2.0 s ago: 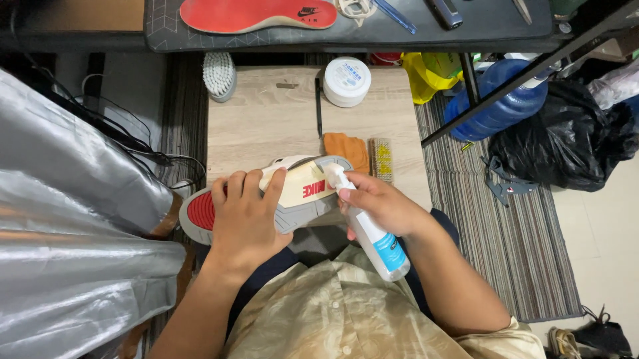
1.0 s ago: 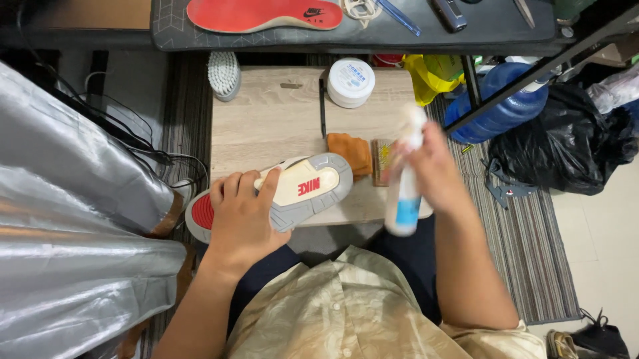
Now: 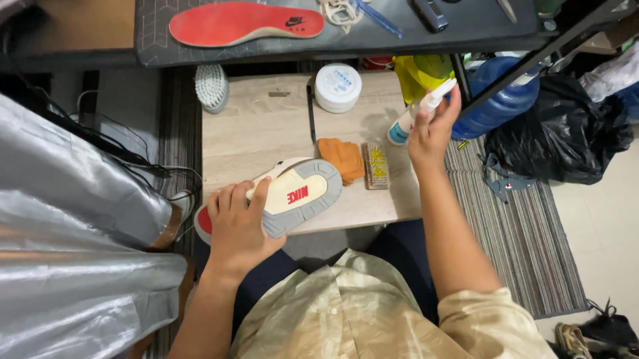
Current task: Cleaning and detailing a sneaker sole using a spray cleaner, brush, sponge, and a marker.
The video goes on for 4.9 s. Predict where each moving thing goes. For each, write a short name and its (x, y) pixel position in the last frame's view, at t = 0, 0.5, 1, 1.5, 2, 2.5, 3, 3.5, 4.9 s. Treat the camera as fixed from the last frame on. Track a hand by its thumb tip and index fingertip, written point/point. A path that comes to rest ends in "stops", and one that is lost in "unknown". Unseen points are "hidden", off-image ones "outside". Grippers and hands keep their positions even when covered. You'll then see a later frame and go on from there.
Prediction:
wooden brush with yellow bristles: (375, 166) (375, 163) (402, 192) (370, 174) (292, 176) (288, 175) (274, 161) (277, 168) (272, 183)
left hand: (276, 229)/(267, 178) (280, 224)/(269, 178) (277, 225)/(268, 176) (277, 225)/(269, 175) (279, 231)/(270, 176) (281, 231)/(270, 175) (279, 231)/(270, 178) (280, 227)/(268, 177) (261, 246)/(231, 187)
right hand: (423, 112)/(456, 86) (375, 182)/(403, 148) (427, 206)/(391, 182) (410, 170)/(381, 147) (312, 201)/(305, 170) (316, 201)/(304, 174) (295, 183)/(285, 159) (304, 189)/(291, 162) (314, 191)/(285, 164)

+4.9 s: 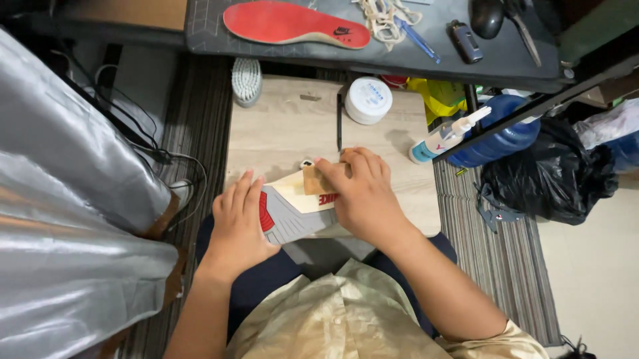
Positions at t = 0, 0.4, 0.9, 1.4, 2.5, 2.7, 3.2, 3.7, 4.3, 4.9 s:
white and grey Nike sneaker: (294, 202) (294, 208) (295, 205) (296, 206) (302, 190) (295, 197) (296, 193) (296, 193) (296, 194) (301, 190)
wooden brush with yellow bristles: (321, 178) (317, 189) (305, 190) (311, 187) (334, 164) (287, 179) (279, 195) (279, 196) (292, 173) (322, 142)
left hand: (277, 243)/(260, 179) (288, 250)/(258, 190) (296, 256)/(258, 191) (299, 249)/(265, 192) (298, 234)/(258, 193) stops
right hand: (342, 194)/(320, 163) (314, 213)/(312, 172) (300, 208)/(309, 175) (311, 203)/(292, 186) (337, 176)/(338, 146) (299, 184)/(281, 167) (292, 195)/(270, 187) (290, 195)/(266, 187) (309, 170)/(283, 163) (341, 142)/(314, 130)

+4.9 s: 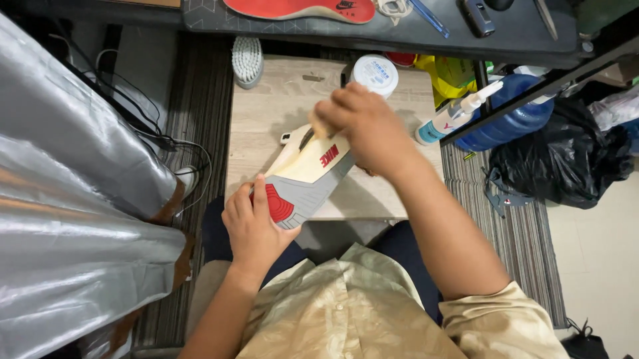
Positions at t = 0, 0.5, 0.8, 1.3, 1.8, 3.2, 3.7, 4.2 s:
wooden brush with yellow bristles: (323, 124) (275, 189) (314, 142) (315, 144) (316, 142) (316, 150) (324, 150) (322, 153)
right hand: (343, 123)/(315, 111) (290, 187)/(264, 181) (332, 141)/(306, 130) (333, 146)/(307, 133) (334, 140)/(311, 126) (327, 147)/(306, 140) (335, 145)/(314, 136) (341, 153)/(312, 144)

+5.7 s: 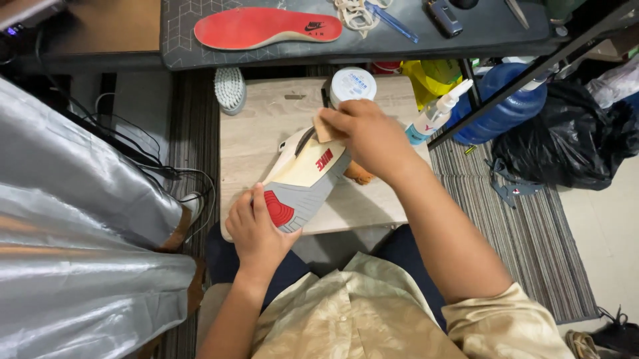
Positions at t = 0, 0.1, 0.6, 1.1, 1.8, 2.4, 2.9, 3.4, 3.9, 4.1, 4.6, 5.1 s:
wooden brush with yellow bristles: (327, 128) (329, 129) (297, 151) (405, 179) (401, 181) stops
orange cleaning cloth: (358, 174) (358, 174) (358, 174) (358, 174) (373, 152) (320, 139) (317, 161) (301, 141) (281, 176) (305, 143) (291, 174) (299, 148)
right hand: (348, 142)/(324, 116) (348, 152)/(329, 118) (305, 167)/(292, 136) (420, 161)/(406, 161) (366, 163)/(369, 150) (309, 167)/(312, 136) (319, 182)/(302, 166) (283, 163)/(281, 144) (275, 190)/(265, 174) (302, 154)/(293, 139) (292, 187)/(278, 172) (296, 157)/(288, 148)

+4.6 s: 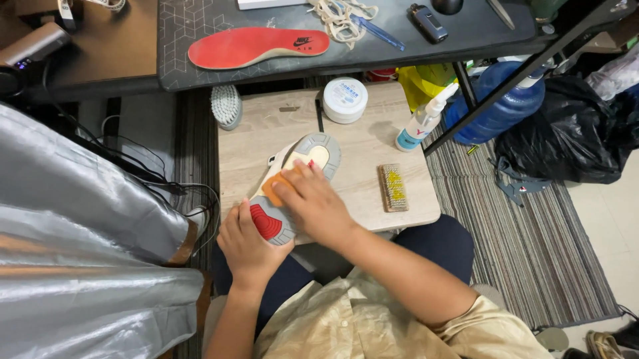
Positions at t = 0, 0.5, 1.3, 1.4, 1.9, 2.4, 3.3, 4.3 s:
orange cleaning cloth: (278, 187) (283, 163) (269, 170) (257, 194) (285, 147) (275, 170) (284, 224) (296, 177)
right hand: (288, 198)/(273, 184) (290, 169)/(281, 161) (276, 183)/(263, 169) (263, 204)/(252, 191) (290, 161)/(285, 145) (276, 182)/(274, 168) (290, 237)/(283, 219) (296, 184)/(298, 157)

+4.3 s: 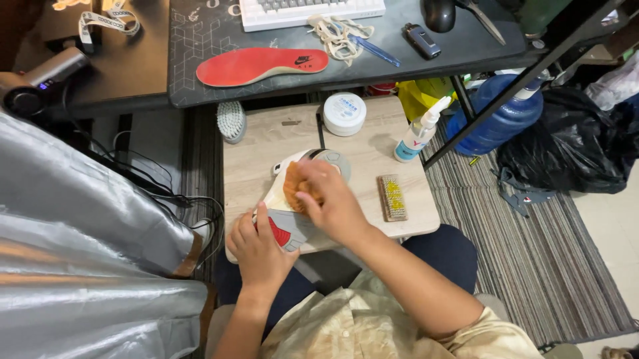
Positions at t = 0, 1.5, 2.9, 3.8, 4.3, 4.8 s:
orange cleaning cloth: (297, 186) (328, 158) (320, 166) (320, 174) (325, 162) hidden
right hand: (297, 193)/(299, 167) (323, 173)/(322, 149) (323, 178)/(315, 165) (316, 179)/(319, 159) (324, 171)/(318, 154) (312, 177)/(308, 170)

